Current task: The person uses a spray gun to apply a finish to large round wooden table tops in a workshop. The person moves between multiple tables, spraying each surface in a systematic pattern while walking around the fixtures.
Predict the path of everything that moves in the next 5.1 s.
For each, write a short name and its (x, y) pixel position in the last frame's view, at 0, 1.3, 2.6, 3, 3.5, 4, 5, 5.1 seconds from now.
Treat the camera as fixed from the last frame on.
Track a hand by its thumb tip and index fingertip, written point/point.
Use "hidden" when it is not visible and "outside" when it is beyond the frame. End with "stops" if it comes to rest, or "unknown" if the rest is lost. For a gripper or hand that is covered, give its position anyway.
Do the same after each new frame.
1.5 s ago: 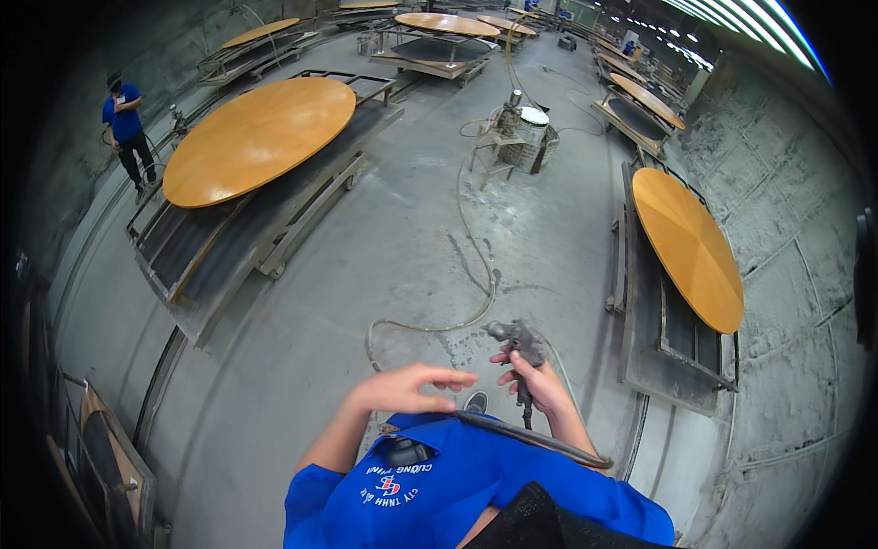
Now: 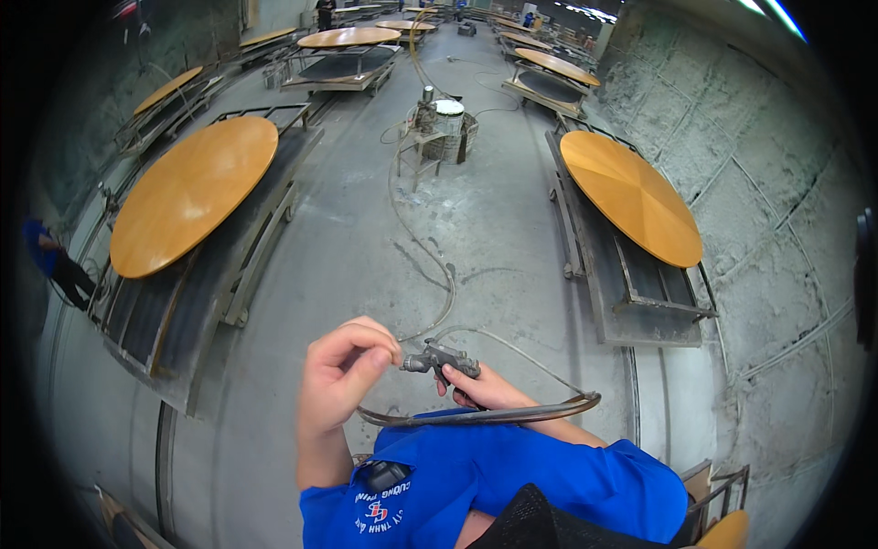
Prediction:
gray metal spray gun: (444, 361) (577, 403) (615, 404) (614, 406) (608, 421) (609, 428) (604, 460) (604, 461)
gray-brown spray hose: (480, 416) (455, 442) (519, 355) (519, 357) (518, 372) (519, 382) (524, 457) (525, 457)
left hand: (384, 350)/(391, 349) (317, 376)/(337, 375) (513, 542)/(510, 540) outside outside outside outside outside
right hand: (445, 367)/(446, 389) (615, 385)/(557, 412) (604, 401)/(588, 416) (611, 404)/(586, 423) (616, 410)/(579, 435) (627, 412)/(578, 443) (646, 438)/(579, 477) (648, 439)/(581, 482)

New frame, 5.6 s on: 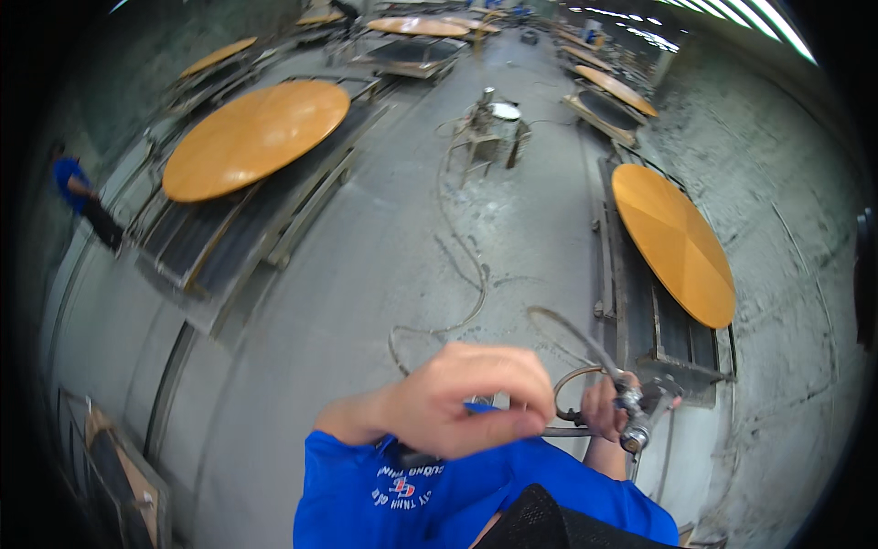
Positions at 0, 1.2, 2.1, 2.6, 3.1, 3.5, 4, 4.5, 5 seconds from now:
gray metal spray gun: (646, 412) (697, 445) (701, 448) (731, 501) (718, 497) (680, 455) (678, 466) stops
gray-brown spray hose: (565, 431) (529, 447) (532, 446) (547, 456) (532, 457) (522, 456) (526, 468) (527, 477) (525, 481)
left hand: (537, 428)/(544, 418) (375, 347)/(379, 345) unknown
right hand: (665, 403)/(622, 418) (680, 448)/(669, 452) (671, 456)/(665, 456) (711, 488)/(702, 494) (683, 493)/(679, 496) (702, 457)/(656, 457) (690, 465)/(652, 469) (710, 471)/(657, 477) (710, 475)/(653, 479)

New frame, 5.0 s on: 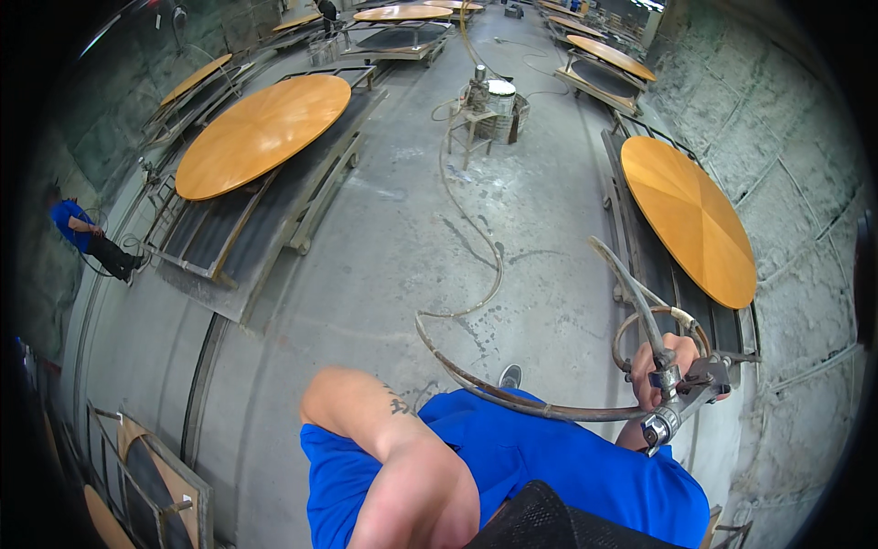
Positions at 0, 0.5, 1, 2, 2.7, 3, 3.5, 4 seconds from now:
gray metal spray gun: (691, 393) (697, 384) (649, 304) (678, 355) (714, 349) (726, 351) (735, 351) (694, 323)
gray-brown spray hose: (530, 409) (535, 410) (554, 433) (574, 398) (608, 349) (639, 340) (660, 346) (589, 329)
left hand: outside outside (434, 332)/(426, 332) (483, 301)/(474, 305) (522, 261)/(513, 265) (551, 253)/(540, 257) (563, 255)/(551, 261) (519, 239)/(510, 242)
right hand: (726, 394)/(664, 401) (729, 385)/(663, 402) (678, 304)/(623, 330) (680, 348)/(663, 357) (718, 344)/(701, 345) (732, 345)/(720, 344) (737, 347)/(727, 347) (696, 320)/(684, 319)

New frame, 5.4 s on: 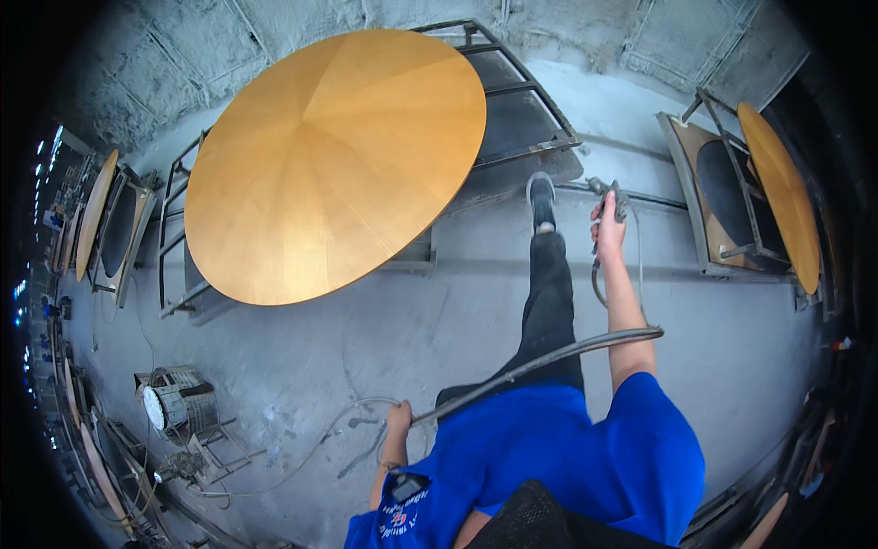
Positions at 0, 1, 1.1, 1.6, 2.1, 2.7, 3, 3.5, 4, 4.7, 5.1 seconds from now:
gray metal spray gun: (610, 198) (539, 292) (513, 306) (335, 364) (231, 375) (197, 313) (167, 289) (239, 363) (310, 405) (175, 391) (158, 393)
gray-brown spray hose: (538, 362) (539, 441) (519, 449) (422, 467) (339, 449) (251, 432) (220, 399) (251, 476) (268, 476) (171, 438) (164, 430)
left hand: (405, 402)/(408, 413) (404, 481)/(409, 487) (394, 490)/(399, 494) (389, 532)/(387, 529) (331, 521)/(335, 518) (256, 475)/(261, 479) (220, 460)/(222, 464) (215, 456)/(217, 461) (209, 439)/(211, 445) (178, 381)/(178, 386) (175, 369)/(177, 375)
right hand: (612, 192)/(598, 210) (539, 297)/(533, 314) (511, 312)/(506, 329) (329, 373)/(342, 375) (228, 384)/(245, 390) (190, 323)/(203, 321) (163, 297)/(175, 296) (230, 363)/(244, 368) (295, 403)/(312, 403) (169, 387)/(181, 388) (154, 387)/(164, 386)

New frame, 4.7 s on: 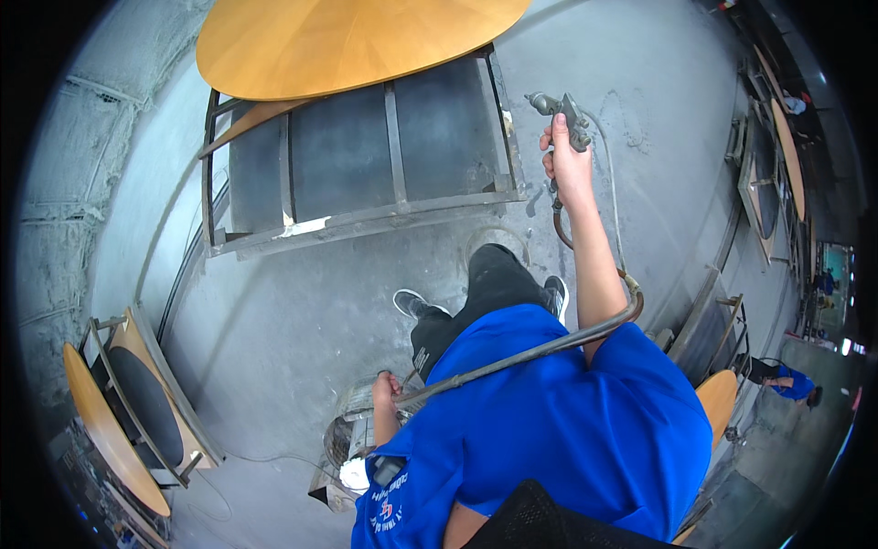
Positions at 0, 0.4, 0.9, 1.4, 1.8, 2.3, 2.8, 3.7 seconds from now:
gray metal spray gun: (567, 117) (566, 133) (575, 125) (575, 127) (601, 131) (484, 98) (312, 121) (260, 232)
gray-brown spray hose: (521, 358) (502, 369) (504, 344) (494, 333) (485, 328) (475, 297) (429, 288) (463, 336)
left hand: (387, 371)/(393, 376) (366, 369)/(376, 373) (374, 353)/(381, 356) (372, 338)/(378, 340) (358, 349)/(366, 351) (349, 364)/(357, 366) (379, 375)/(387, 372) (458, 321)/(467, 318)
right hand: (560, 116)/(548, 135) (559, 129)/(541, 149) (573, 122)/(559, 137) (577, 122)/(561, 138) (597, 127)/(582, 143) (474, 96)/(470, 119) (308, 123)/(323, 143) (252, 231)/(278, 230)

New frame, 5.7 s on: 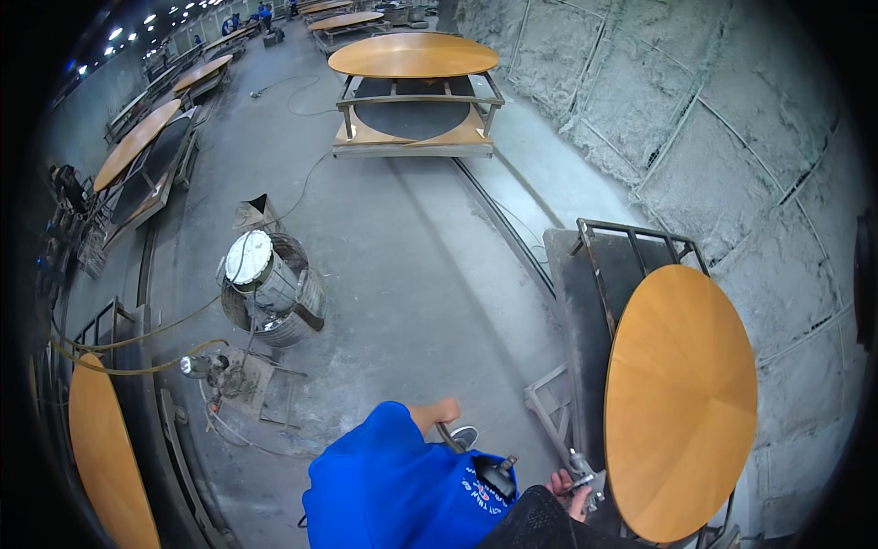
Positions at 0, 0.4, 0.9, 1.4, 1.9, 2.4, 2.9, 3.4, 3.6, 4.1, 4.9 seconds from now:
gray metal spray gun: (586, 478) (635, 479) (650, 475) (639, 491) (628, 496) (653, 535) (733, 517) (793, 388) (795, 363) (786, 339) (784, 380)
gray-brown spray hose: (450, 439) (481, 438) (488, 450) (508, 460) (497, 459) outside outside (694, 464) (712, 425) (718, 399) (713, 428)
left hand: (456, 415)/(454, 419) (472, 421)/(466, 428) (473, 430)/(466, 436) (482, 443)/(476, 443) (477, 440)/(471, 441) (477, 439)/(469, 443) (543, 452)/(539, 456) (574, 432)/(568, 438) (587, 411)/(582, 420) stops
right hand: (598, 487)/(570, 483) (639, 486)/(617, 481) (631, 490)/(638, 481) (633, 499)/(637, 490) (624, 500)/(629, 492) (648, 543)/(655, 528) (732, 522)/(727, 516) (794, 386)/(790, 389) (794, 360)/(791, 363) (785, 336)/(784, 340) (783, 375)/(783, 381)

